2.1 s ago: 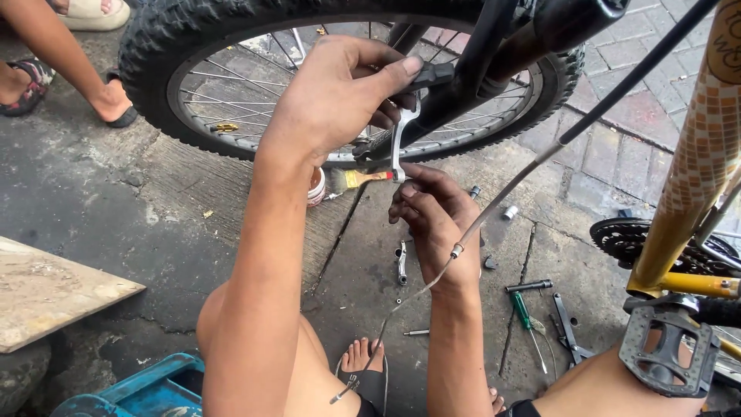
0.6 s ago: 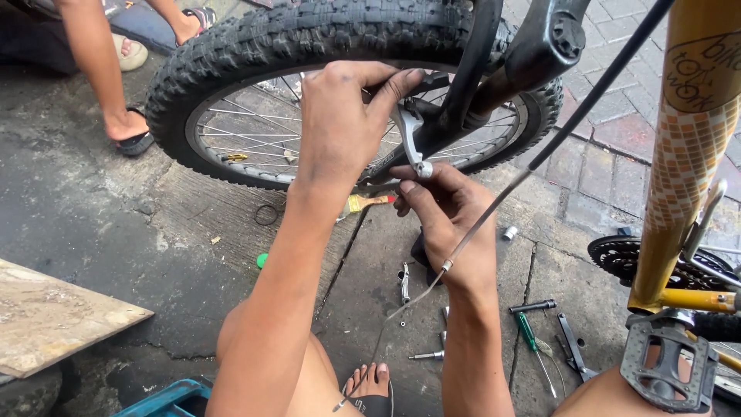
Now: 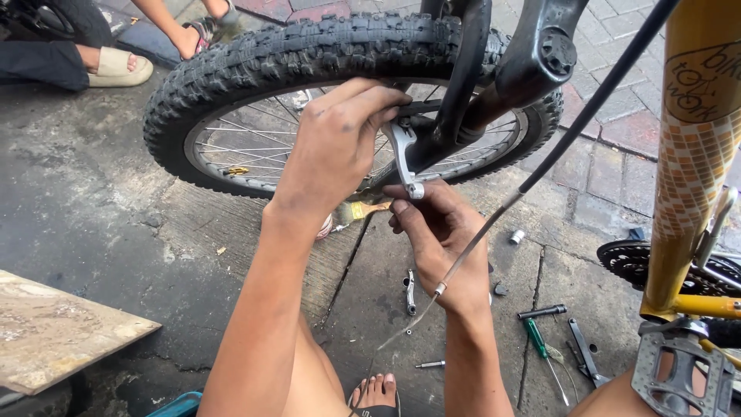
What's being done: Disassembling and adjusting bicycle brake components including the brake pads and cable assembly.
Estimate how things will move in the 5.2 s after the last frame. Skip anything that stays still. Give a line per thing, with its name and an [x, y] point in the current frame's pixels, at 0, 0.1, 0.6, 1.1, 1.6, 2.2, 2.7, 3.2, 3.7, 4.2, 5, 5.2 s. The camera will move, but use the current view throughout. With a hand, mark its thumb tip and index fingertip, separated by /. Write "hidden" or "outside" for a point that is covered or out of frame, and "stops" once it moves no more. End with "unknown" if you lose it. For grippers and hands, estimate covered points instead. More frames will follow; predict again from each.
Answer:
silver brake arm: [402, 156] [400, 155] [408, 136] [408, 143] [403, 129] [418, 121] [413, 108] [413, 117] [407, 138] [399, 138] [404, 156] [405, 161]
black brake pad: [417, 108] [415, 106] [423, 103] [422, 105] hidden hidden hidden hidden [429, 105] [428, 103] [432, 111] [430, 111]
left hand: [384, 110]/[404, 96] [379, 115]/[404, 97] [367, 144]/[408, 91] [383, 146]/[407, 91] [397, 131]/[401, 85] [410, 130]/[415, 103] [418, 128]/[421, 98] [415, 142]/[439, 85] [407, 159]/[427, 95] [405, 157]/[421, 98] [387, 162]/[422, 105] [384, 164]/[416, 104]
right hand: [396, 207]/[387, 192] [395, 208]/[387, 191] [411, 182]/[400, 168] [408, 184]/[399, 172] [419, 173]/[430, 148] [415, 144]/[428, 131] [407, 141]/[420, 126] [401, 146]/[412, 131] [390, 169]/[394, 146] [402, 151]/[397, 135] [409, 155]/[402, 148] [420, 168]/[411, 164]

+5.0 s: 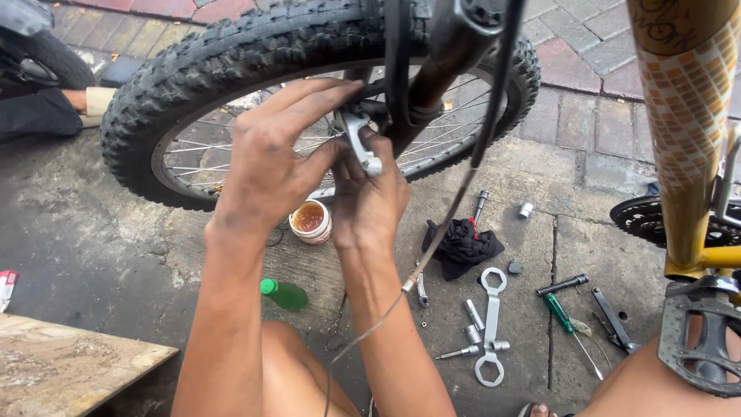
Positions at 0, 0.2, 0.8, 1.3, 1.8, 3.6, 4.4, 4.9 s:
silver brake arm: [359, 141] [361, 147] [343, 158] [341, 165] [339, 172] hidden hidden hidden
black brake pad: [370, 90] [369, 91] [358, 97] [357, 106] [354, 133] hidden hidden hidden
small dark metal nut: hidden hidden [402, 164] [400, 164] [389, 158] outside outside outside
left hand: [338, 149]/[356, 85] [336, 152]/[350, 86] [313, 153]/[337, 88] [311, 152]/[338, 94] [315, 146]/[341, 99] outside outside outside
right hand: [368, 140]/[364, 135] [381, 152]/[376, 150] [416, 173]/[410, 168] [416, 172]/[409, 166] [404, 165]/[394, 160] outside outside outside

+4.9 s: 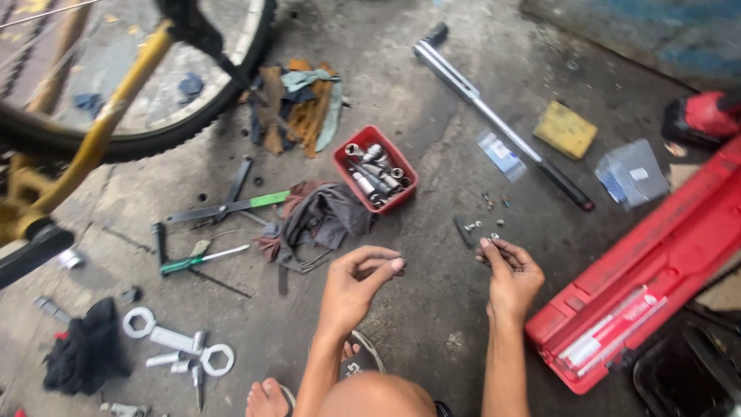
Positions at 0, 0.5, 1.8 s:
small dark metal nut: [401, 265] outside hidden
small silver washer: [485, 241] [196, 385] hidden
left hand: [398, 270]/[396, 259] outside outside
right hand: [486, 247]/[494, 243] [225, 396]/[208, 375] outside

